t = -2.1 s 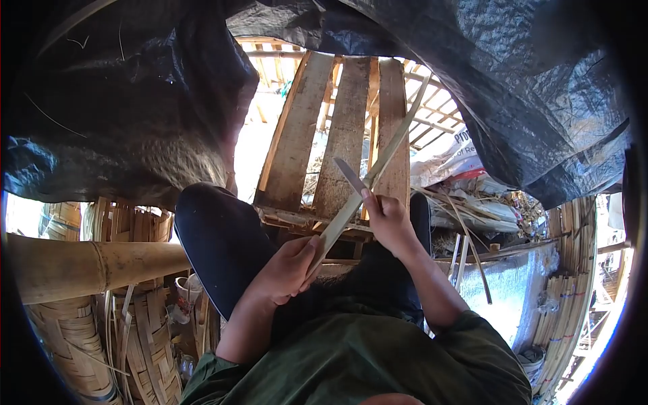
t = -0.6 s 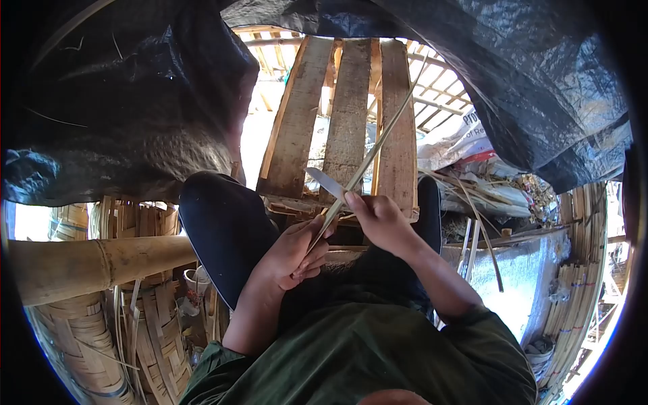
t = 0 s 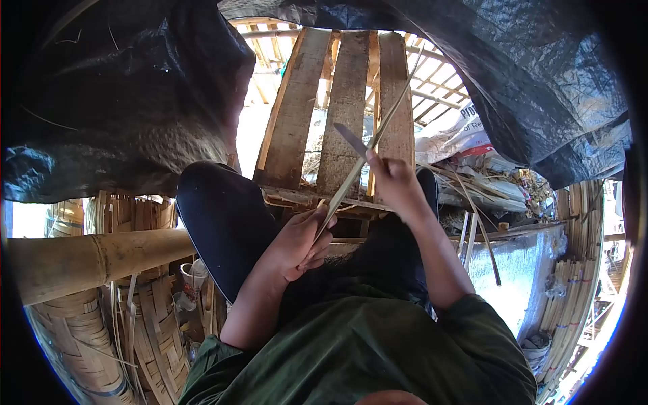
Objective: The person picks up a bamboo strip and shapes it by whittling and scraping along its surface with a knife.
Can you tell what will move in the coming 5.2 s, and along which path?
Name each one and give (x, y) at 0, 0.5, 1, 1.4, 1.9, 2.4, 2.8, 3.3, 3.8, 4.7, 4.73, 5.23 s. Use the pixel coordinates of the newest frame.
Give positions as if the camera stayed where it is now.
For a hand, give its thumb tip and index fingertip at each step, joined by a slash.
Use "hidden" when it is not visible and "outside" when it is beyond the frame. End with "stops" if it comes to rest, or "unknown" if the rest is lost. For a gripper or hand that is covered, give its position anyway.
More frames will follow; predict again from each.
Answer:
knife with pink handle: (369, 155) (375, 156) (376, 156) (341, 193) (341, 191) (349, 189) (365, 172) (351, 193) (343, 188) (340, 192) (336, 198) (346, 192)
right hand: (363, 161)/(370, 192) (364, 167)/(379, 196) (371, 160)/(382, 187) (355, 183)/(367, 201) (353, 182)/(363, 204) (353, 181)/(361, 204) (362, 177)/(366, 198) (357, 180)/(366, 203) (356, 176)/(362, 202) (350, 184)/(360, 204) (343, 192)/(354, 209) (351, 184)/(359, 206)

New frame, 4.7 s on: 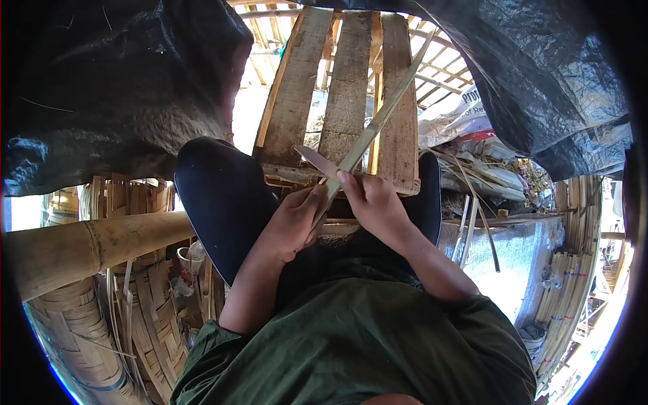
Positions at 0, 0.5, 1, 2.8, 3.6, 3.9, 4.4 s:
knife with pink handle: (338, 175) (349, 169) (374, 139) (345, 168) (375, 143) (378, 131) (350, 169)
right hand: (346, 169)/(356, 187) (355, 160)/(362, 184) (377, 136)/(375, 154) (357, 163)/(374, 167) (378, 143)/(385, 160) (378, 133)/(387, 164) (361, 161)/(367, 174)

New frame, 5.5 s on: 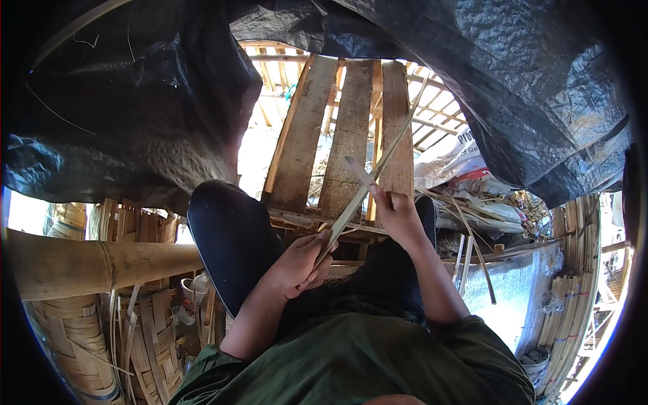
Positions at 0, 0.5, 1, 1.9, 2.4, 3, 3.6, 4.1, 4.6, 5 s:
long flat bamboo strip: (372, 178) (381, 185) (390, 178) (374, 172) (364, 175) (362, 167) (360, 165) (357, 169) (362, 170) (364, 173)
knife with pink handle: (373, 187) (382, 194) (383, 197) (376, 183) (342, 204) (334, 200) (365, 167) (343, 185) (364, 173) (366, 177)
left hand: (325, 229)/(334, 250) (349, 230)/(351, 249) (345, 195)/(333, 200) (333, 215)/(333, 240) (322, 215)/(321, 239) (318, 209)/(317, 233) (316, 208)/(315, 235) (316, 209)/(315, 234) (316, 217)/(315, 239) (322, 223)/(315, 250)
right hand: (375, 190)/(381, 206) (374, 200)/(375, 212) (376, 208)/(372, 215) (375, 185)/(386, 200) (350, 195)/(367, 213) (341, 193)/(355, 214) (363, 170)/(373, 189) (346, 181)/(362, 197) (365, 170)/(376, 186) (368, 178)/(378, 192)

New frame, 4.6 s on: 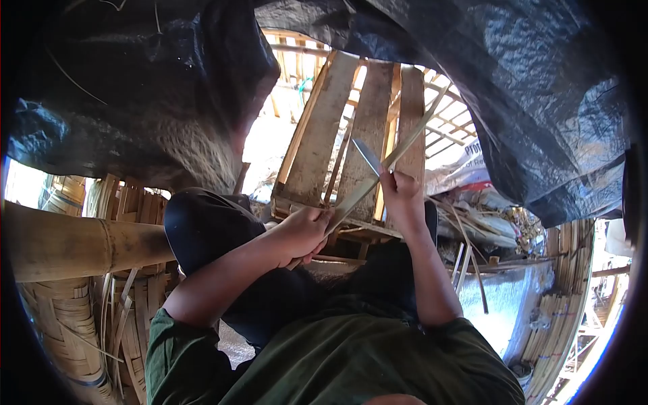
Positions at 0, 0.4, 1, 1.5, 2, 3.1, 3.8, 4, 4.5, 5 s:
long flat bamboo strip: (383, 170) (386, 174) (392, 175) (395, 174) (388, 183) (389, 186) (387, 189) (388, 188) (393, 182) (393, 184)
knife with pink handle: (382, 173) (383, 178) (396, 170) (391, 182) (385, 188) (382, 191) (372, 198) (382, 196) (409, 188) (369, 207)
left hand: (333, 212)/(330, 235) (340, 219)/(330, 245) (349, 222)/(346, 241) (334, 228)/(335, 251) (335, 226)/(337, 246) (332, 232)/(338, 252) (334, 230)/(343, 249) (334, 230)/(342, 248) (335, 229)/(343, 247) (337, 230)/(349, 241)
right hand: (383, 171)/(392, 188) (385, 179)/(392, 194) (386, 175)/(387, 190) (393, 182)/(396, 197) (382, 194)/(385, 214) (384, 193)/(386, 211) (374, 202)/(381, 222) (383, 199)/(383, 220) (418, 189)/(401, 200) (374, 218)/(359, 220)

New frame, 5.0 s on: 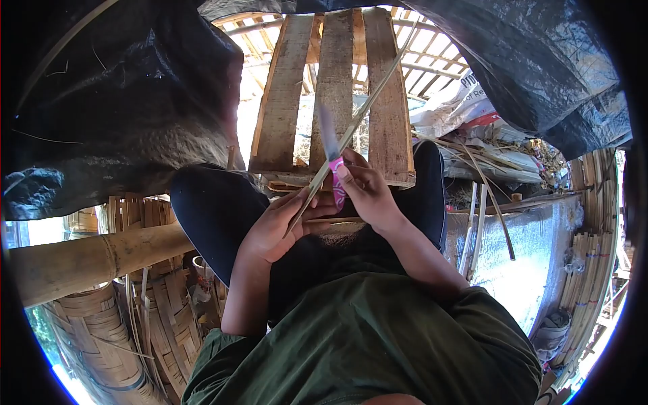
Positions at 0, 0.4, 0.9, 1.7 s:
long flat bamboo strip: (352, 128) (354, 130) (363, 136) (381, 139)
knife with pink handle: (334, 159) (337, 167) (353, 184) (377, 190)
left hand: (302, 190)/(318, 199) (303, 192)/(320, 199) (314, 197)/(330, 205) (341, 200)/(351, 212)
right hand: (339, 169)/(330, 175) (337, 177)/(329, 181) (366, 187)/(367, 185) (444, 200)/(445, 200)

